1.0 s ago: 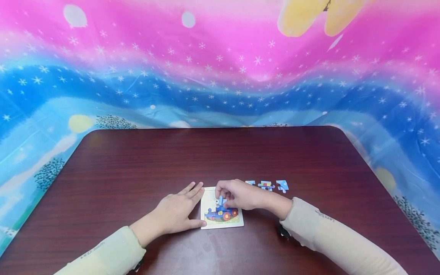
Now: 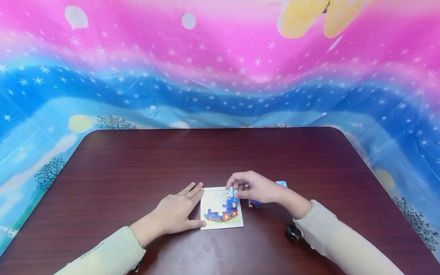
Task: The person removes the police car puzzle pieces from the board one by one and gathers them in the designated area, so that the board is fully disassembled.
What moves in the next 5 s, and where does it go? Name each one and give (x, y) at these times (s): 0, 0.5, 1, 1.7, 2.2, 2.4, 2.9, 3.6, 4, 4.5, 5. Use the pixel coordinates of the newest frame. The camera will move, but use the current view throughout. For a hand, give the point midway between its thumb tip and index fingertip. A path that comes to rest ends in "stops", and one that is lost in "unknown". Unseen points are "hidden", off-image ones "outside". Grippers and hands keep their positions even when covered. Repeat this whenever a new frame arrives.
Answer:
blue puzzle piece with cartoon eye and yellow tab: (232, 199) (247, 196) (261, 193) (272, 198) (272, 200) stops
right hand: (232, 194) (246, 192) (262, 189) (272, 195) (275, 196) (278, 194) (260, 193) (233, 203) (229, 210) stops

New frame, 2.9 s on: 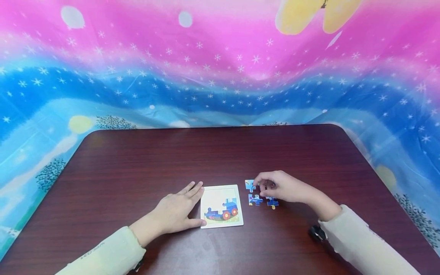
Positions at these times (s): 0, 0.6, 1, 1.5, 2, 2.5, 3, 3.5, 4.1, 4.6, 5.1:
blue puzzle piece with car rear window: (232, 204) (232, 204) (231, 204) (231, 204) (230, 204) (231, 204) (231, 202) (237, 198) (251, 196) (266, 194) (282, 193)
right hand: (260, 191) (233, 202) (229, 209) (229, 211) (229, 211) (229, 209) (232, 203) (238, 195) (253, 192) (267, 192) (283, 191)

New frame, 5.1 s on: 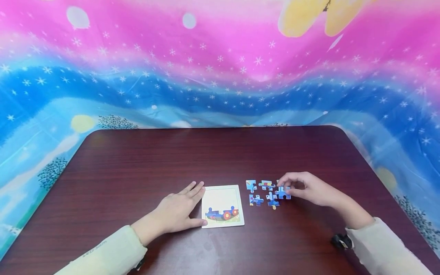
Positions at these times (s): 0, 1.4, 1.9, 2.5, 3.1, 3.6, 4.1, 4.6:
right hand: (284, 191) (295, 193) (279, 190) (243, 195) (218, 208) (218, 213) stops

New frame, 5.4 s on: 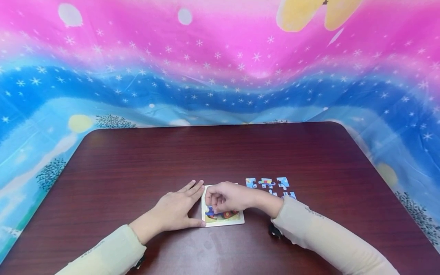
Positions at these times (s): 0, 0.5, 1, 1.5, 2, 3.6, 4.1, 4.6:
corner puzzle piece with car front: (212, 214) (216, 213) (227, 211) (241, 207) (257, 210) (261, 216) stops
right hand: (215, 211) (218, 208) (228, 206) (243, 201) (260, 204) (240, 203) (229, 211) (230, 213)

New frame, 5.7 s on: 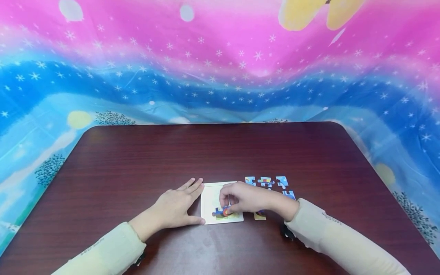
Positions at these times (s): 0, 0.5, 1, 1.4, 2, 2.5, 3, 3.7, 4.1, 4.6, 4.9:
edge puzzle piece with red wheel: (223, 213) (223, 213) (226, 210) (233, 205) (247, 203) (261, 201) (272, 205) (279, 212) stops
right hand: (228, 211) (226, 212) (230, 207) (237, 203) (252, 200) (266, 199) (276, 202) (283, 208) (284, 206) (274, 200) (260, 198)

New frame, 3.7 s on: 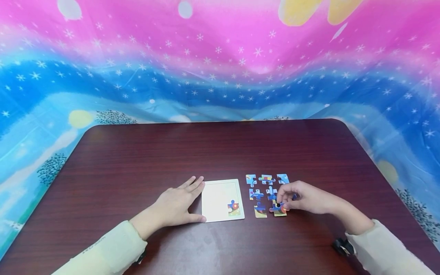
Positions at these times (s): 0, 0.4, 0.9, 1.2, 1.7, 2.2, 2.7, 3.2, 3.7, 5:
corner puzzle piece with red wheel: (234, 209) (234, 209) (234, 209) (234, 209) (234, 209) (233, 209) (233, 208) (233, 208) (235, 205) (282, 195)
right hand: (284, 206) (284, 204) (274, 198) (261, 196) (243, 200) (236, 205) (236, 204) (236, 204) (239, 200) (284, 189)

